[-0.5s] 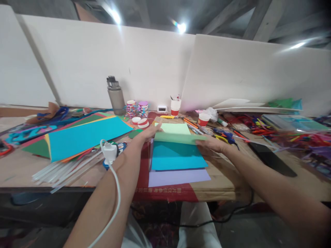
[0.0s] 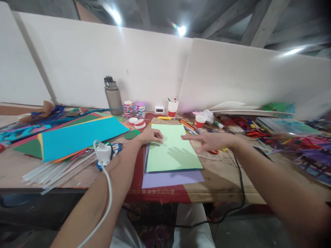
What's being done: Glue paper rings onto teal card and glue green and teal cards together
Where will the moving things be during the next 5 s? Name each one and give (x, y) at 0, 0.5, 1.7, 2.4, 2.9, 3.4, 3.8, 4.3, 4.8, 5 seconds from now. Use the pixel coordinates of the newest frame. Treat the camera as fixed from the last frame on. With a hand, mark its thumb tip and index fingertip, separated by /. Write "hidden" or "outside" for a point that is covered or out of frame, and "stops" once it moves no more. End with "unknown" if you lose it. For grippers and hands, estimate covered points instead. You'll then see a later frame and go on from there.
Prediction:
left hand: (163, 144)/(161, 139) (163, 142)/(163, 139) (170, 141)/(164, 131) (169, 140)/(164, 132) (170, 140)/(164, 132) (170, 140)/(162, 131) (169, 139)/(162, 131) (168, 137)/(165, 129) (167, 136)/(163, 128) (167, 136)/(165, 134)
right hand: (194, 155)/(181, 138) (166, 143)/(169, 135) (172, 141)/(174, 133) (168, 138)/(171, 131) (167, 137)/(169, 131) (174, 138)/(175, 131) (169, 139)/(171, 130) (173, 147)/(170, 136) (173, 158)/(166, 139) (177, 170)/(166, 148)

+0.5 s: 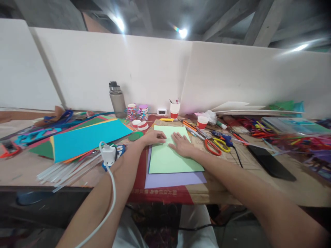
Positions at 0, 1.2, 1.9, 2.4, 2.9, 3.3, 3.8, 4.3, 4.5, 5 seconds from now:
left hand: (166, 143)/(166, 140) (173, 143)/(166, 133) (172, 142)/(167, 133) (172, 142)/(167, 133) (173, 141)/(165, 133) (171, 141)/(165, 133) (171, 138)/(167, 131) (169, 137)/(166, 130) (169, 138)/(168, 136) (168, 137)/(167, 139)
right hand: (168, 145)/(172, 136) (174, 143)/(177, 135) (171, 139)/(173, 133) (170, 139)/(172, 133) (176, 139)/(177, 132) (171, 141)/(173, 132) (175, 148)/(172, 138) (175, 160)/(169, 141) (179, 172)/(169, 150) (177, 159)/(171, 152)

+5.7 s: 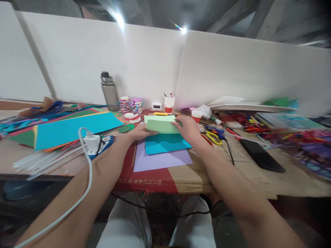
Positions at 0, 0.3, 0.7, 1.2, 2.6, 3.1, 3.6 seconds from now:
blue hot glue gun: (218, 132) (217, 132) (217, 131) (211, 118) (179, 125) (161, 128) (164, 126)
left hand: (158, 134)/(158, 127) (157, 132)/(157, 131) (157, 129)/(156, 129) (156, 124)/(155, 124) (155, 122)/(154, 122) (152, 122)/(154, 125) unknown
right hand: (173, 122)/(175, 123) (197, 112)/(196, 111) (215, 133)/(218, 133) (207, 127)/(209, 123) (181, 130)/(183, 127) (164, 133)/(166, 131) (169, 133)/(170, 130)

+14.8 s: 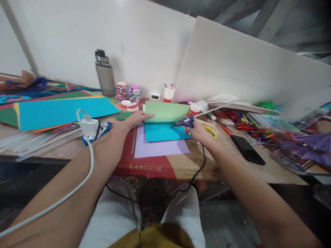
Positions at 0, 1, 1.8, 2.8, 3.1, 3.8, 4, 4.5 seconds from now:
blue hot glue gun: (186, 123) (214, 126) (216, 129) stops
light green card: (165, 112) (166, 121) (165, 126) stops
left hand: (155, 116)/(154, 119) (147, 129)/(159, 126) (160, 117)/(161, 118) (164, 131)/(159, 121) (158, 117)/(157, 113) (158, 126)/(159, 123) (160, 124)/(158, 120) (160, 126)/(157, 119)
right hand: (187, 129)/(187, 128) (214, 125)/(215, 126) unknown

